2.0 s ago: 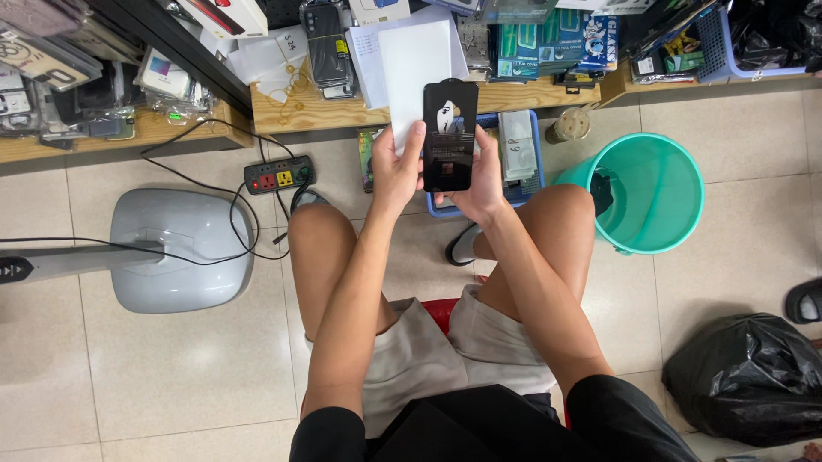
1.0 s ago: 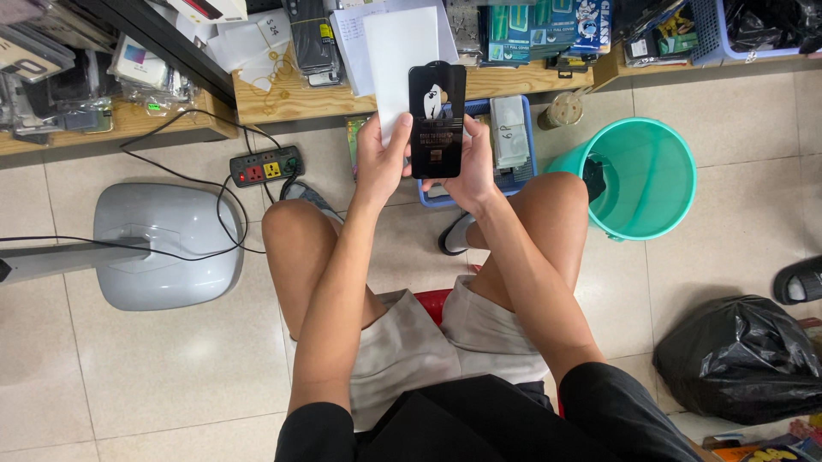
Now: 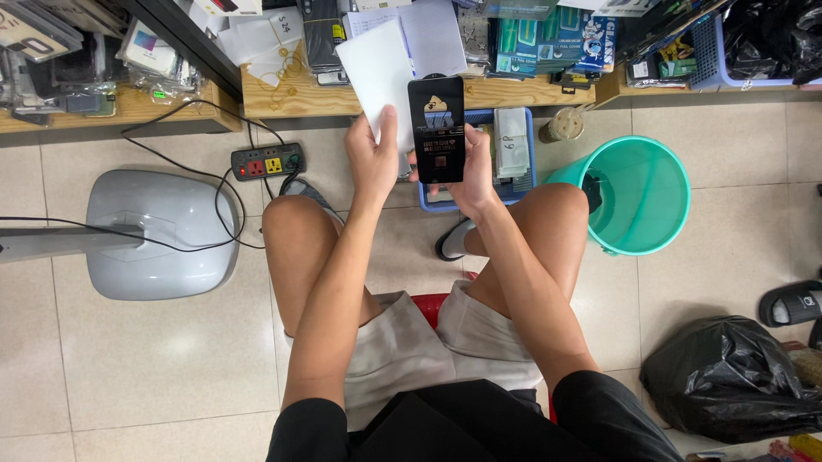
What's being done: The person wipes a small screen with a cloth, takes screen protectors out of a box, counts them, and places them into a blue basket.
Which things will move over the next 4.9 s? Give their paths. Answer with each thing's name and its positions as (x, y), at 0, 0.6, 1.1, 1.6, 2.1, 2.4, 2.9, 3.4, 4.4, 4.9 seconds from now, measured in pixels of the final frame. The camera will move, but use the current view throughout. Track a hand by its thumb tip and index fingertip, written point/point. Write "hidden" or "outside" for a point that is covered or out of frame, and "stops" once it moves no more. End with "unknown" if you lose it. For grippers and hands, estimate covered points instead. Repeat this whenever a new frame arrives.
black glass screen protector with gorilla logo: (438, 130) (430, 115) (426, 117) (426, 116) (424, 118) (417, 125) (408, 137) (405, 142) (416, 143) (475, 112)
white paper sleeve: (383, 85) (410, 107) (398, 99) (394, 102) (394, 103) (392, 105) (386, 112) (381, 115) (395, 111) (404, 140)
left hand: (388, 108)/(396, 131) (417, 121)/(418, 146) (412, 115)/(418, 105) (412, 114)/(420, 116) (401, 117)/(414, 109) (407, 112)/(412, 103) (379, 111)/(395, 135) (370, 111)/(386, 146) (405, 118)/(400, 127) (398, 118)/(402, 128)
right hand: (467, 126)/(419, 142) (421, 144)/(441, 107) (456, 130)/(450, 105) (456, 131)/(453, 109) (449, 138)/(450, 118) (444, 143)/(444, 127) (436, 153)/(435, 135) (432, 156)/(430, 139) (402, 173)/(431, 121) (473, 125)/(480, 90)

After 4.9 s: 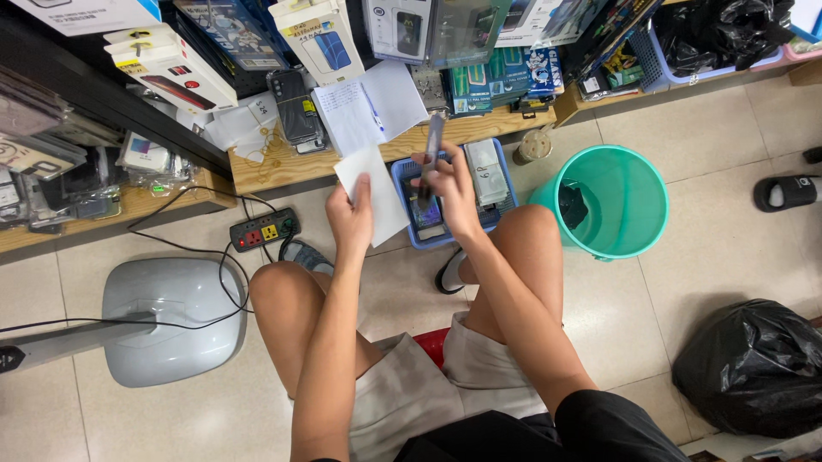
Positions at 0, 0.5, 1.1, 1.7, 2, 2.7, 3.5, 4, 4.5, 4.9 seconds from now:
black glass screen protector with gorilla logo: (430, 160) (465, 139) (446, 145) (443, 147) (441, 148) (448, 149) (432, 156) (428, 177) hidden hidden
white paper sleeve: (374, 195) (402, 222) (406, 216) (407, 217) (409, 220) (405, 217) (409, 233) (408, 235) (395, 215) (376, 188)
left hand: (364, 178)/(371, 185) (423, 202)/(408, 224) (422, 206)/(409, 222) (419, 211)/(415, 216) (421, 214)/(409, 225) (420, 211)/(413, 218) (428, 219)/(430, 216) (429, 219)/(427, 220) (406, 193)/(406, 190) (357, 177)/(375, 175)
right hand: (430, 172)/(432, 141) (498, 136)/(459, 120) (477, 138)/(436, 128) (472, 142)/(437, 133) (470, 142)/(435, 134) (475, 142)/(438, 135) (460, 151)/(426, 138) (466, 155)/(439, 133) (421, 177)/(406, 149) (374, 221)/(384, 172)

